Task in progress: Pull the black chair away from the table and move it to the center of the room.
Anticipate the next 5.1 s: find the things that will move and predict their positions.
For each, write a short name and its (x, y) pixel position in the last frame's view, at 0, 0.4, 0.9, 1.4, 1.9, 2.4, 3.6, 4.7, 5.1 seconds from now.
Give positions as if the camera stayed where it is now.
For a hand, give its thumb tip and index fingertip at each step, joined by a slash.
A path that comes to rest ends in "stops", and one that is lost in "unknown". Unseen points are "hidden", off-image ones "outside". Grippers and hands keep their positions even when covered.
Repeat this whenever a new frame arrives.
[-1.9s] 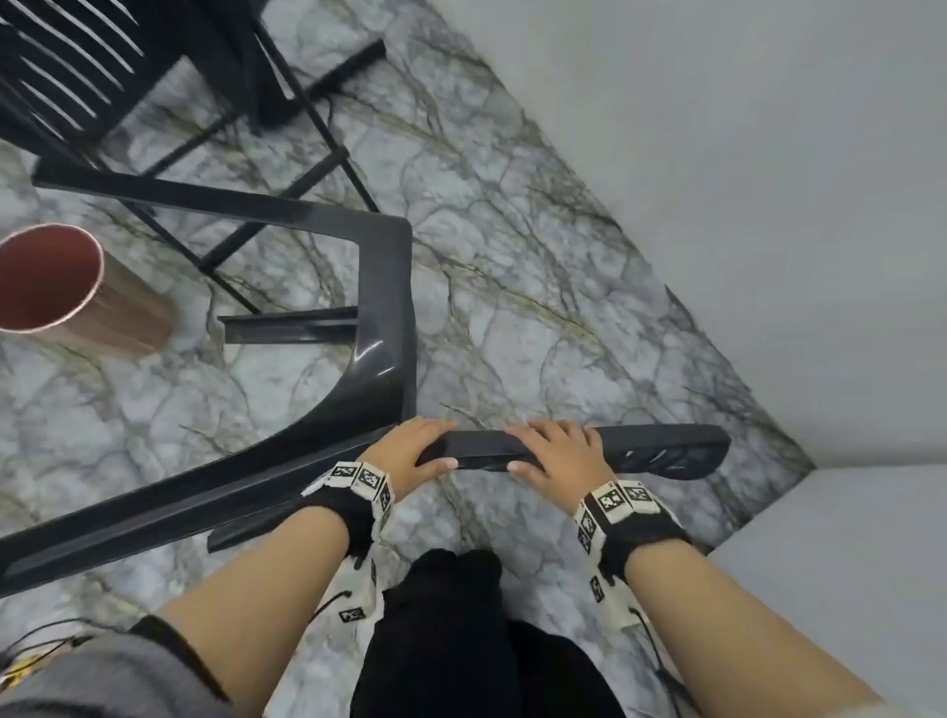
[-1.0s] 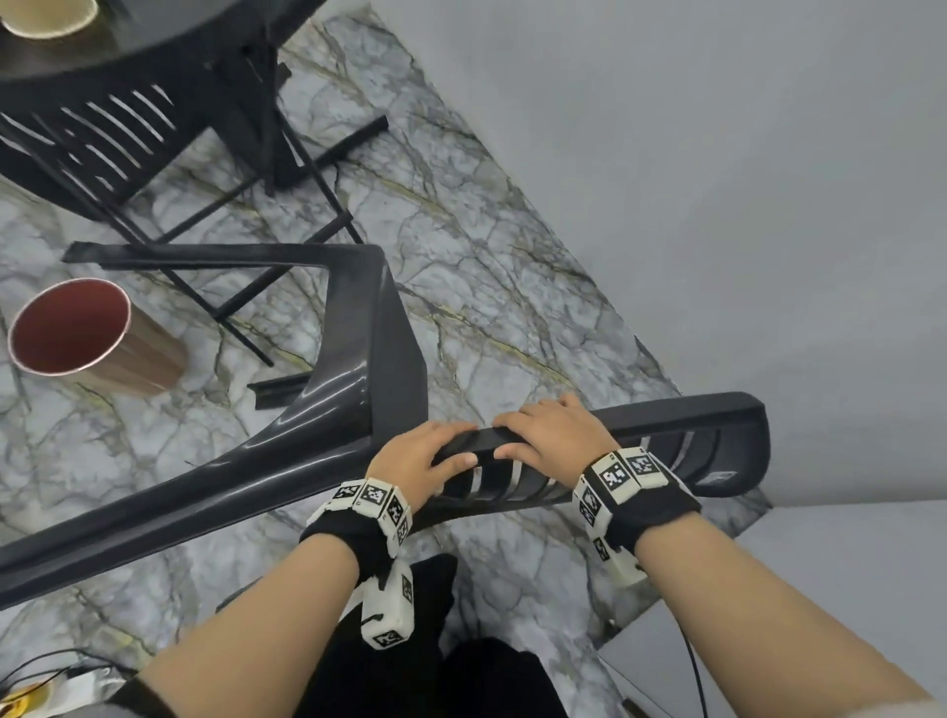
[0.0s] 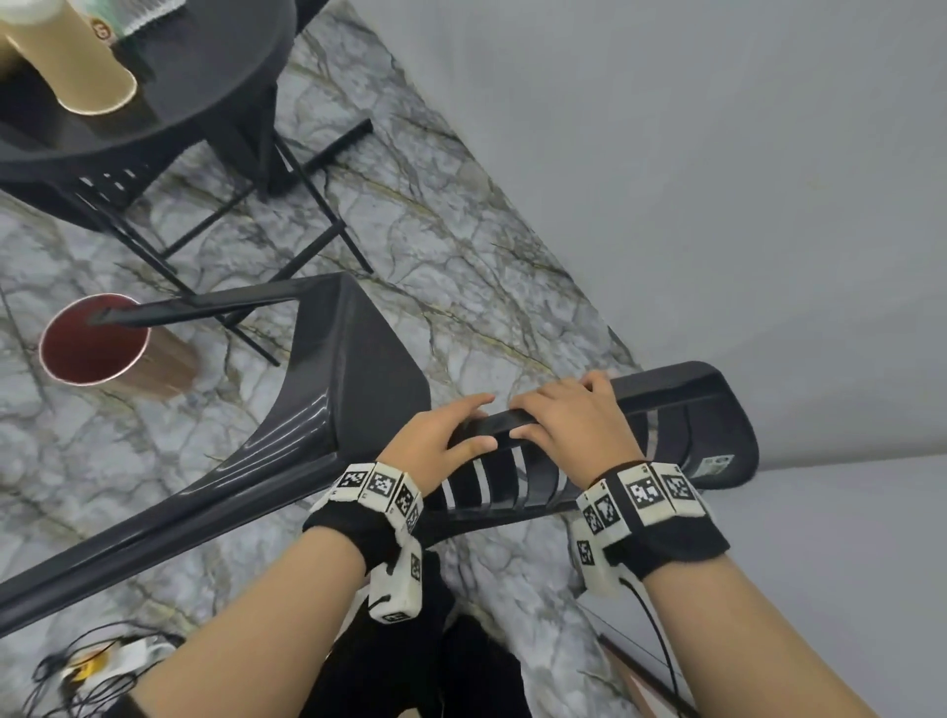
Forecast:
black plastic chair: (377, 437) (375, 438) (370, 444) (354, 447) (265, 450) (335, 387) outside outside outside
left hand: (492, 438)/(493, 392) (486, 447)/(490, 420) (471, 457)/(481, 429) (540, 415)/(544, 366) (324, 287)/(335, 241) (295, 33)/outside outside outside outside
right hand: (507, 424)/(512, 406) (519, 430)/(511, 409) (644, 412)/(635, 379) (578, 390)/(576, 352) (450, 208)/(432, 122) (490, 76)/(449, 48) outside outside outside

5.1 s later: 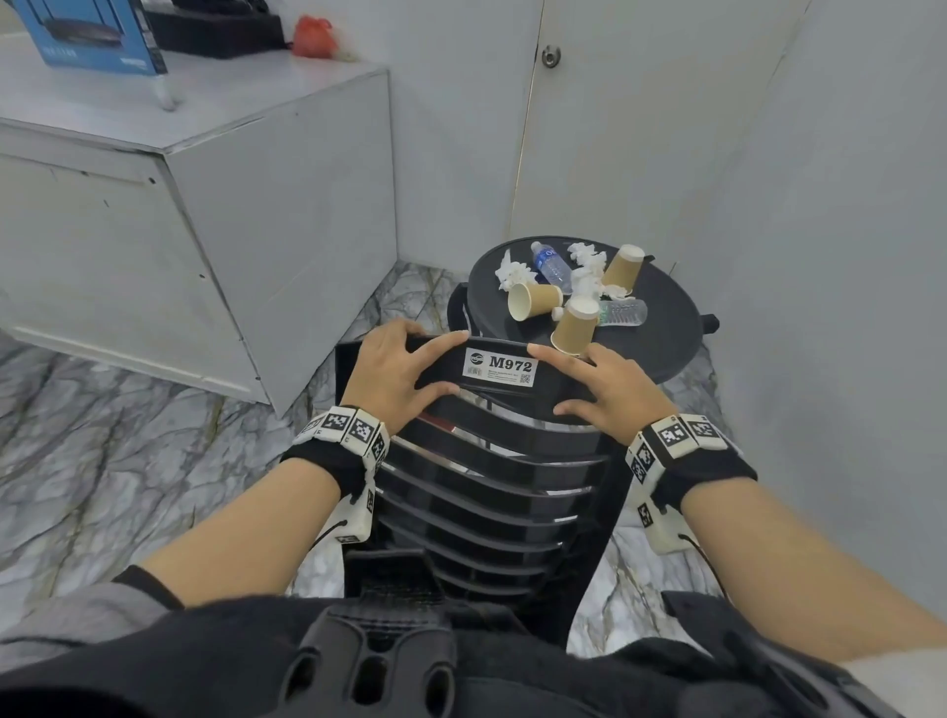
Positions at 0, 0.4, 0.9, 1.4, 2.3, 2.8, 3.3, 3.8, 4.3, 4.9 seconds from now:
black plastic chair: (481, 496) (534, 473) (588, 416) (593, 403) (604, 398) (604, 402) (615, 419) (634, 507) (641, 546) (621, 536)
left hand: (455, 388)/(458, 329) (525, 369)/(543, 314) (606, 303)/(619, 259) (621, 285)/(633, 243) (641, 285)/(655, 238) (640, 281)/(643, 242) (642, 284)/(642, 281) (686, 413)/(683, 408) (711, 537)/(707, 523) (678, 506)/(674, 485)
right hand: (555, 406)/(533, 342) (627, 383)/(613, 324) (687, 307)/(676, 256) (690, 295)/(688, 240) (714, 289)/(713, 235) (698, 289)/(696, 238) (717, 280)/(701, 280) (773, 426)/(756, 418) (810, 549)/(789, 530) (802, 517)/(778, 492)

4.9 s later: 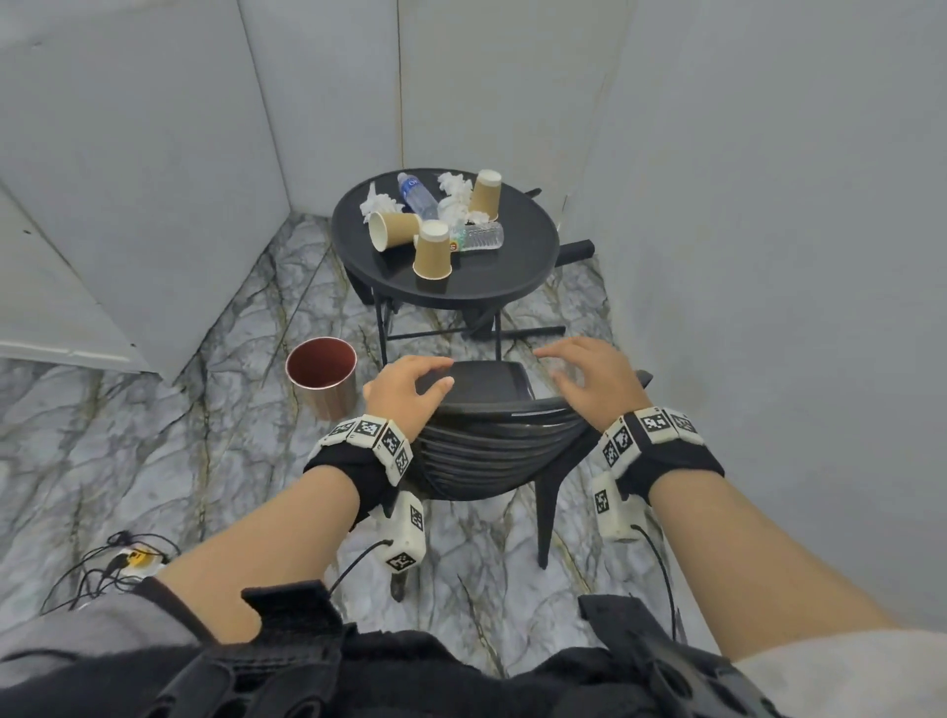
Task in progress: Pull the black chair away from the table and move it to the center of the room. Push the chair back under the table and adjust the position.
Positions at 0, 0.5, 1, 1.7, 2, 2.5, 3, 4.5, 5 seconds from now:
black plastic chair: (360, 289) (360, 289) (360, 289) (360, 289) (360, 289) (360, 289) (360, 289) (464, 263) (470, 283)
left hand: (453, 375)/(455, 361) (260, 293)/(264, 278) (116, 263)/(120, 248) (143, 188)/(147, 180) (164, 159)/(171, 153) (225, 104)/(237, 104) (339, 107)/(350, 112) (420, 198)/(427, 210) (422, 220)/(428, 235)
right hand: (553, 372)/(538, 355) (347, 276)/(348, 237) (217, 252)/(233, 230) (212, 181)/(230, 178) (234, 155)/(249, 157) (288, 118)/(303, 124) (375, 140)/(387, 147) (401, 207)/(403, 221) (397, 223)/(403, 234)

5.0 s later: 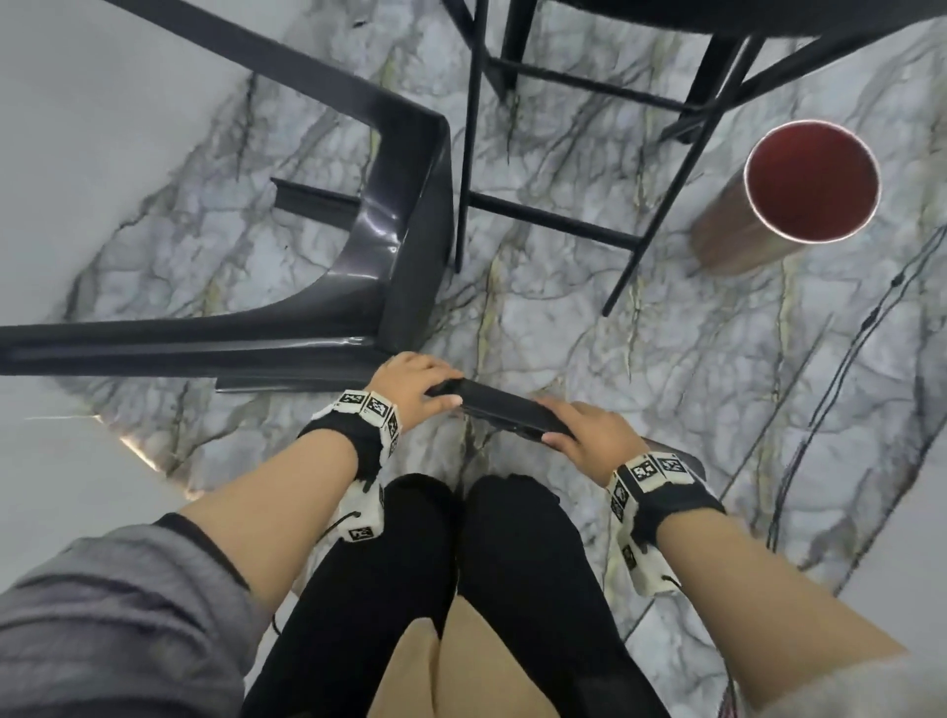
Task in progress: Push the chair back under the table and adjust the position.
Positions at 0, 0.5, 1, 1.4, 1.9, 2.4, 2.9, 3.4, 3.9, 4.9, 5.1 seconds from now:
black plastic chair: (385, 326) (353, 312) (310, 331) (359, 332) (378, 333) (337, 305) hidden hidden hidden hidden hidden
left hand: (464, 400)/(460, 374) (489, 411)/(496, 360) (442, 445)/(461, 380) (462, 430)/(484, 373) (670, 489)/(747, 360) unknown
right hand: (543, 433)/(537, 397) (547, 410)/(554, 363) (706, 459)/(683, 371) (893, 545)/(887, 463) unknown

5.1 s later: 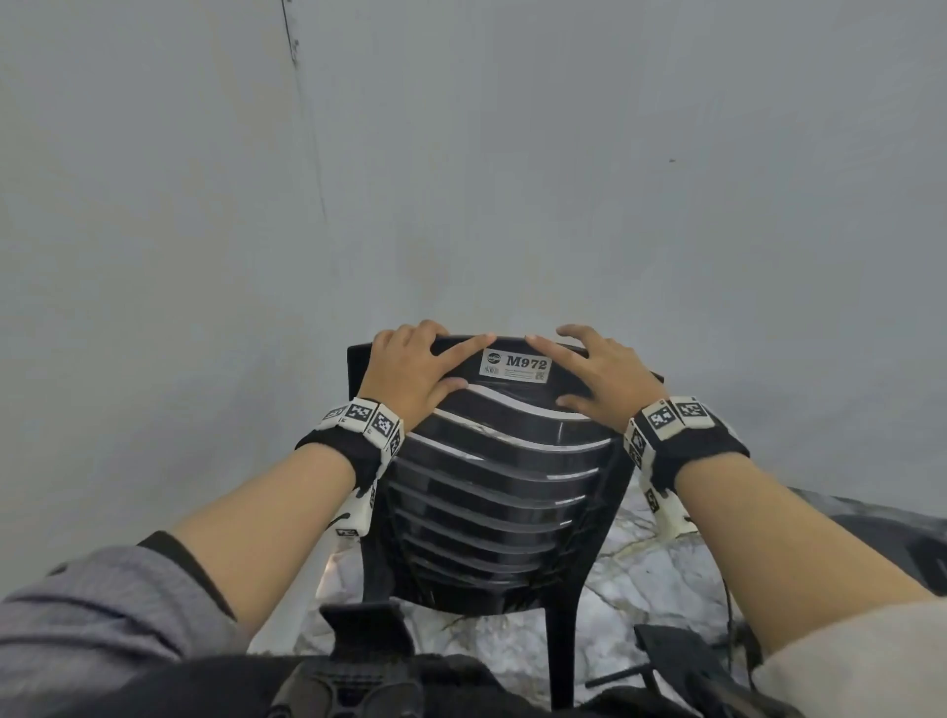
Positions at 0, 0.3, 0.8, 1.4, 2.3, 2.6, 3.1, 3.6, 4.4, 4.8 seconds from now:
black plastic chair: (491, 481) (490, 489) (468, 576) outside outside outside outside outside outside outside
left hand: (464, 382)/(483, 329) (464, 386)/(482, 331) (444, 461)/(464, 408) (578, 590)/(634, 530) outside outside outside outside outside outside
right hand: (555, 402)/(527, 330) (565, 399)/(534, 335) (561, 483)/(522, 424) outside/(748, 654) outside outside outside outside outside outside

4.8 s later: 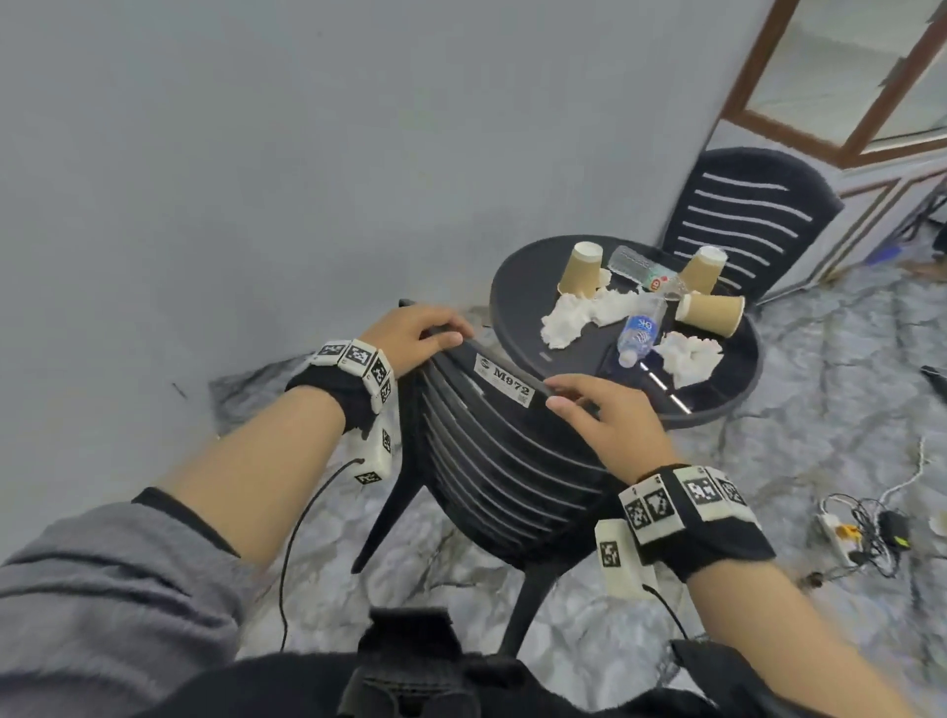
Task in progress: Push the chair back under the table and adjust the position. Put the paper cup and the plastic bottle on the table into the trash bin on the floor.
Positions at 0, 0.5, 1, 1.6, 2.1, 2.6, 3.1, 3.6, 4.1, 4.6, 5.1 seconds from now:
black plastic chair: (496, 466) (419, 563) (493, 518) stops
brown paper cup: (582, 269) (582, 269) (582, 269) (582, 269) (582, 269) (582, 269) (583, 270) (615, 258) (728, 286) (819, 406) (705, 491)
brown paper cup: (710, 312) (710, 312) (710, 312) (710, 312) (710, 312) (710, 312) (704, 307) (712, 308) (800, 322) (863, 448) (751, 504)
left hand: (457, 336)/(472, 338) (343, 477)/(360, 463) (372, 469)/(404, 448) (683, 408)/(687, 381) (725, 370)/(708, 345) (658, 268)/(634, 247) (618, 257)/(586, 249) (648, 248)/(619, 232) (768, 279)/(738, 251) (860, 407)/(834, 371) (730, 492)/(707, 466)
right hand: (551, 400)/(544, 383) (426, 570)/(426, 530) (469, 535)/(460, 510) (781, 438)/(766, 417) (824, 373)/(815, 349) (751, 286)/(748, 268) (712, 313)/(708, 286) (722, 314)/(721, 288) (808, 327)/(816, 300) (876, 449)/(878, 429) (759, 499)/(766, 494)

